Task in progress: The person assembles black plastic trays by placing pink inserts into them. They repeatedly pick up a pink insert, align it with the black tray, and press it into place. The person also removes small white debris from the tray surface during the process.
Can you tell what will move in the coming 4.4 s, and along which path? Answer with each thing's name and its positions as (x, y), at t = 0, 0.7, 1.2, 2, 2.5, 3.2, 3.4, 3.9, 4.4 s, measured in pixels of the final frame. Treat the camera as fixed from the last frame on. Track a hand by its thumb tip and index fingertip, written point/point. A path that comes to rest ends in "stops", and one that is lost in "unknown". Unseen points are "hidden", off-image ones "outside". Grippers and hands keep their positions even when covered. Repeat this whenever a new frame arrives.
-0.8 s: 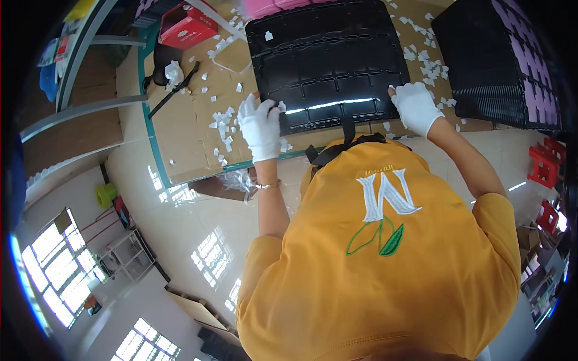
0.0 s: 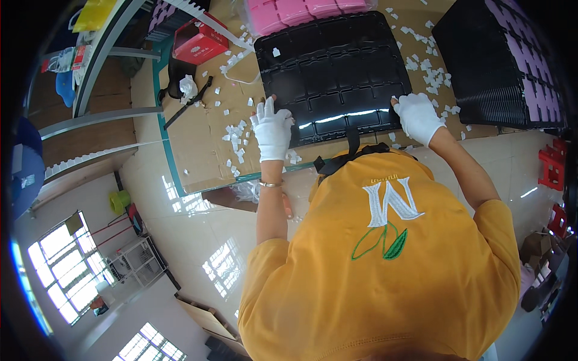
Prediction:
left hand: (290, 121)/(288, 115) (288, 122)/(287, 115) (289, 121)/(288, 116) (288, 123)/(285, 118) (288, 125)/(285, 114) (283, 122)/(256, 101) (283, 126)/(258, 107) (277, 117)/(272, 109) (289, 125)/(283, 115)

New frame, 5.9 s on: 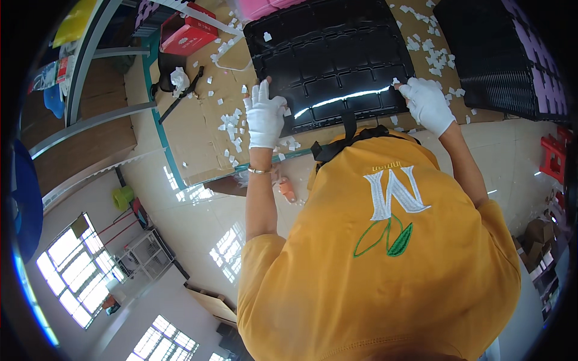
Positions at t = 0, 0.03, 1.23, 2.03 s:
left hand: (281, 108)/(283, 103) (281, 108)/(283, 103) (242, 146)/(235, 134) (241, 134)/(233, 122)
right hand: (409, 96)/(399, 87) (409, 96)/(398, 87) (403, 83)/(404, 84) (394, 85)/(396, 85)

